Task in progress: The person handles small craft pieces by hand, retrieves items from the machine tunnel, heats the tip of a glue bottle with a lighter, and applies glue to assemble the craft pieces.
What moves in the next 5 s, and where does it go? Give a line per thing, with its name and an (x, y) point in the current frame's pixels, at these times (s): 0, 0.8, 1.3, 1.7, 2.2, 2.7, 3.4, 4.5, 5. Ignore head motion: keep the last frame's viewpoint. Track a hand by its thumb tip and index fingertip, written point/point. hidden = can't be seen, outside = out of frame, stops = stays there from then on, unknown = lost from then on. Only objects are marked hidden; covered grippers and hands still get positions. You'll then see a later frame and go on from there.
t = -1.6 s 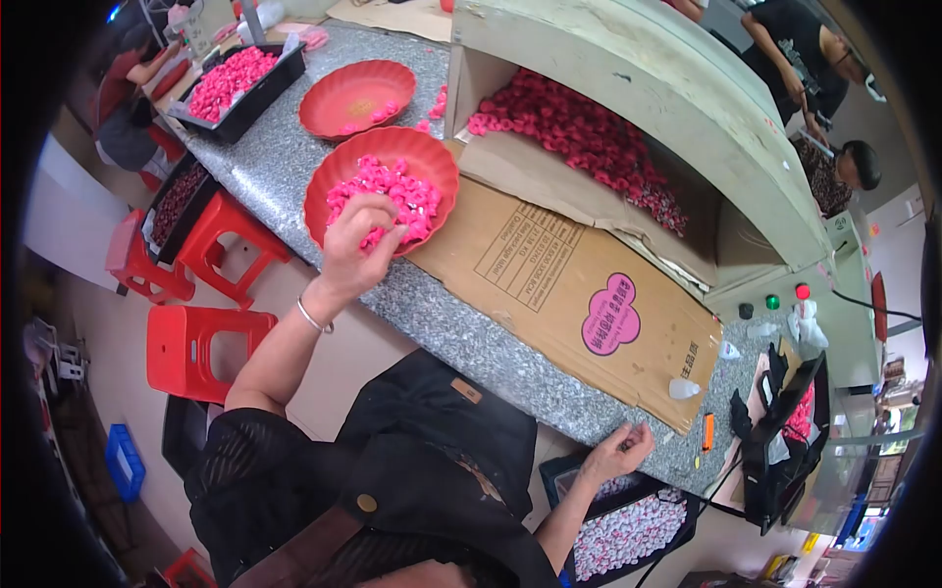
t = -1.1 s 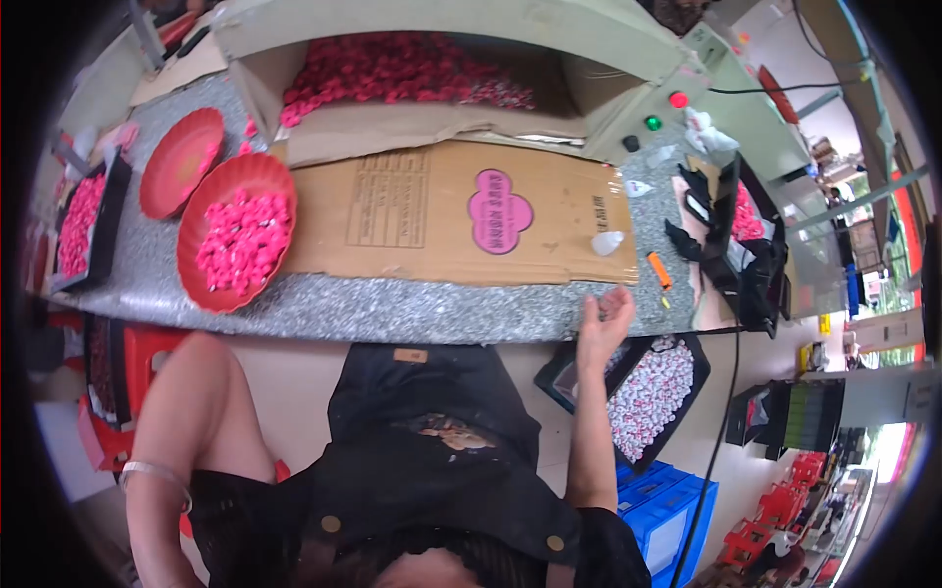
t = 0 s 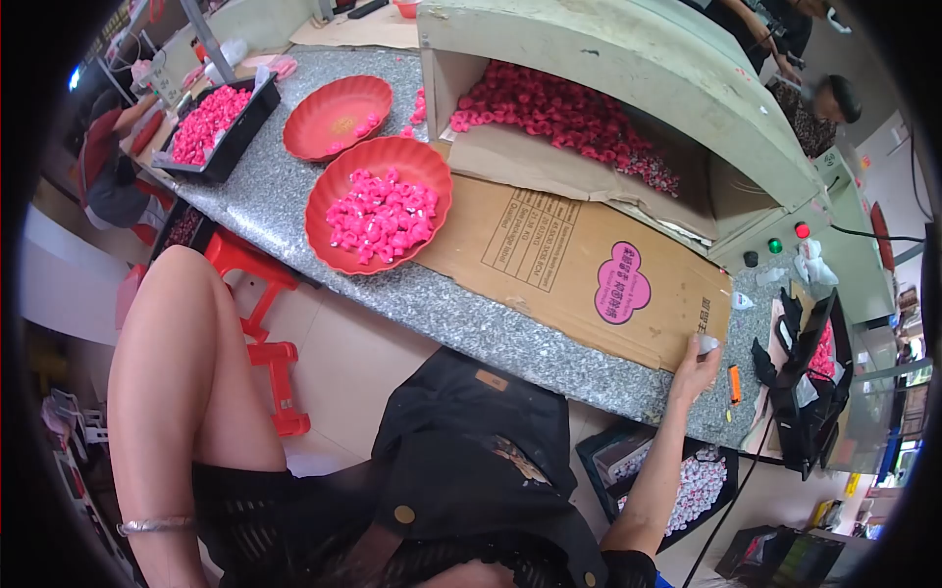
left hand: outside (624, 180)/(624, 181) (660, 143)/(663, 131) (651, 125)/(653, 114) (611, 124)/(610, 112) (623, 161)/(621, 136) (618, 147)/(626, 132) (581, 85)/(581, 74) (635, 139)/(634, 128)

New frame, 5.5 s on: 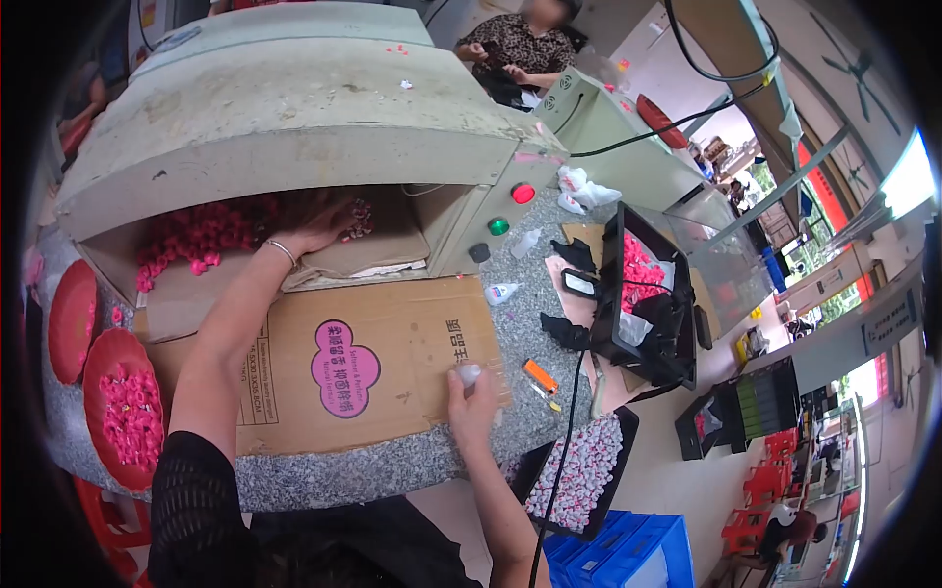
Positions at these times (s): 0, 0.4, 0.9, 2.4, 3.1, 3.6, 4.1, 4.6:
handful of pink and white craft pieces: hidden hidden (304, 227) (499, 358) (298, 269) (304, 240) (315, 214) hidden
left hand: (350, 221)/(345, 193) (347, 209)/(344, 195) (294, 189)/(296, 200) (517, 290)/(526, 321) (286, 229)/(300, 244) (300, 207)/(307, 218) (311, 197)/(313, 217) (332, 201)/(320, 196)
right hand: (453, 376)/(465, 369) (452, 376)/(464, 369) (453, 376)/(466, 368) (455, 376)/(468, 370) (452, 378)/(468, 367) (456, 380)/(477, 363) (463, 393)/(484, 366) (665, 350)/(666, 343)

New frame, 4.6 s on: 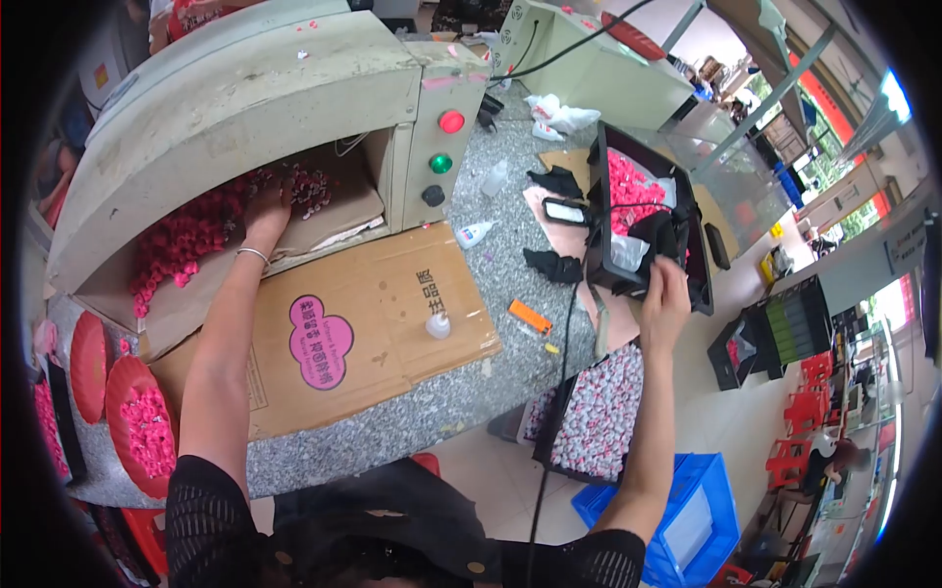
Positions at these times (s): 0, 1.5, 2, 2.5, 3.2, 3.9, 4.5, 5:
small pink craft piece: hidden hidden (681, 148) (711, 145) hidden hidden hidden hidden
left hand: (287, 184)/(279, 183) (254, 234)/(250, 235) (235, 292)/(230, 294) (225, 323)/(222, 328) (229, 345)/(226, 349) (233, 359)/(247, 362) (236, 419)/(239, 419) (264, 452)/(263, 448)
right hand: (660, 270)/(661, 262) (608, 180)/(607, 174) (688, 150)/(690, 142) (718, 152)/(725, 141) (629, 179)/(633, 168) (531, 428)/(537, 427) (470, 380)/(472, 380) (465, 376)/(471, 377)

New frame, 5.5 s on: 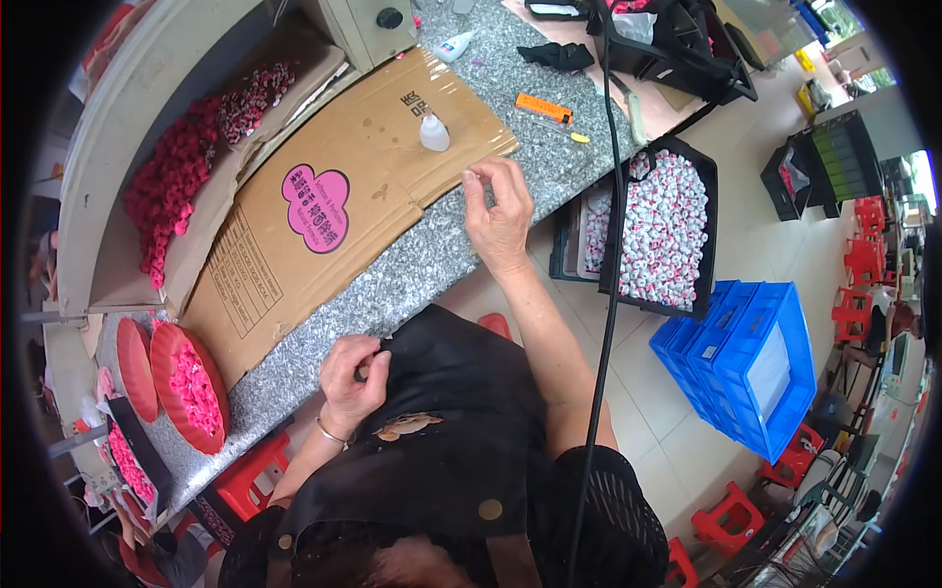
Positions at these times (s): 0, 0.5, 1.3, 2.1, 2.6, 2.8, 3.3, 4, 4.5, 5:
left hand: (382, 351)/(374, 345) (415, 380)/(410, 372) (384, 381)/(369, 379) (378, 364)/(365, 363) (393, 392)/(392, 384) (490, 428)/(515, 412) (616, 360)/(643, 332) (595, 375)/(603, 358) (588, 382)/(599, 364) (589, 380)/(600, 363)
right hand: (469, 175)/(476, 173) (463, 180)/(470, 176) (441, 173)/(469, 129) (412, 144)/(420, 124) (414, 143)/(423, 122) (415, 144)/(424, 123) (416, 143)/(427, 124) (414, 139)/(424, 124) stops

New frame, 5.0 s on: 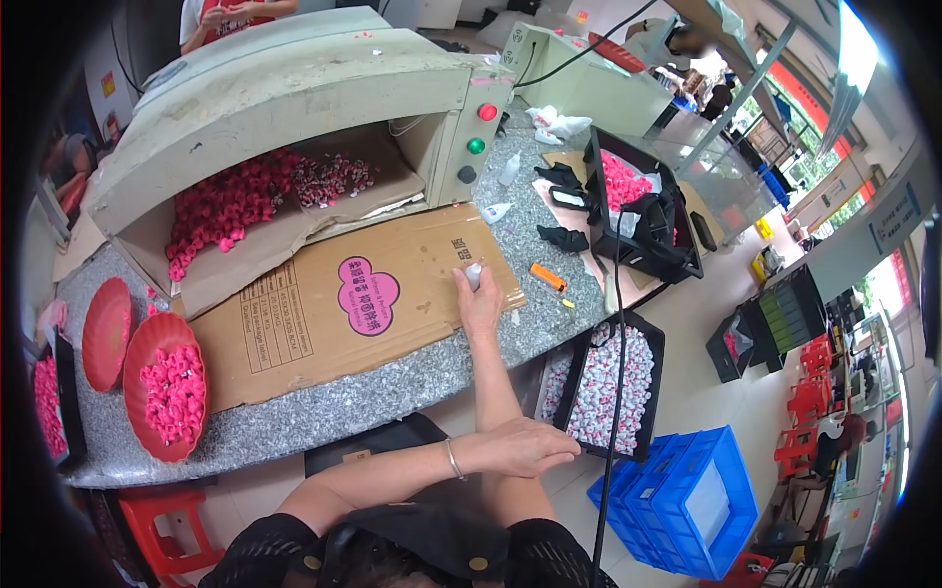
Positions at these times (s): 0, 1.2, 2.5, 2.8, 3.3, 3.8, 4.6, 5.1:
left hand: (568, 459)/(574, 452) (568, 458)/(573, 452) (568, 456)/(573, 449) (567, 454)/(573, 446) (560, 440)/(570, 435) (430, 360)/(430, 352) (458, 411)/(462, 376) (457, 406)/(459, 374)
right hand: (458, 274)/(471, 267) (459, 274)/(471, 269) (463, 281)/(483, 259) (464, 280)/(483, 261) (464, 281)/(484, 261) (511, 408)/(527, 396) (548, 417)/(548, 416) (521, 434)/(534, 435)

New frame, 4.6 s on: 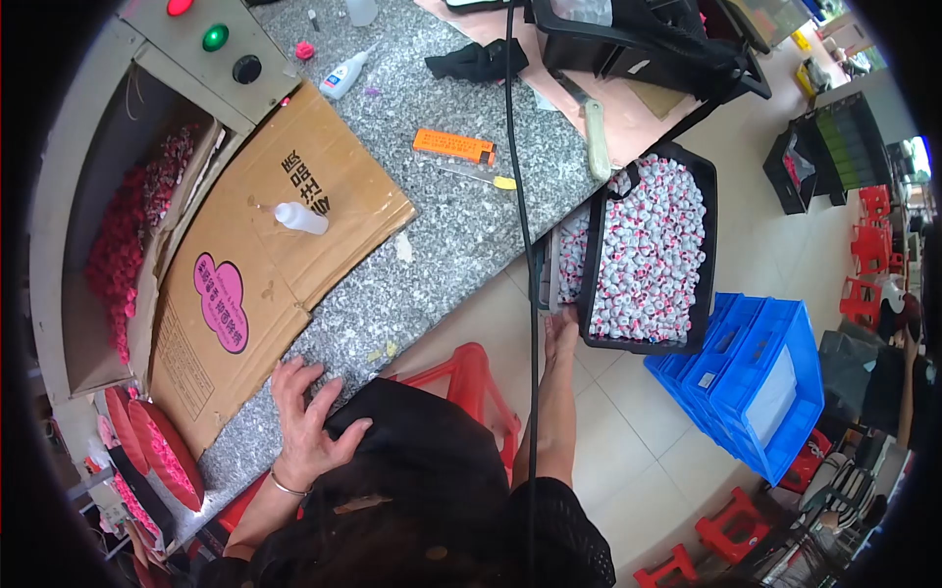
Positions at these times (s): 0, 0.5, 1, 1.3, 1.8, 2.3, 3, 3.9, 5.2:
left hand: (362, 421)/(337, 385) (355, 418)/(330, 386) (367, 421)/(340, 382) (352, 429)/(328, 397) (332, 423)/(315, 405) (333, 415)/(320, 398) (356, 417)/(336, 390) (345, 418)/(326, 401) (347, 412)/(336, 398)
right hand: (566, 308)/(569, 302) (536, 334)/(556, 329) (533, 297)/(557, 285) (492, 358)/(498, 346) (390, 369)/(390, 359) (569, 363)/(593, 349) (624, 339)/(639, 332) (605, 370)/(633, 341) (579, 330)/(594, 326)

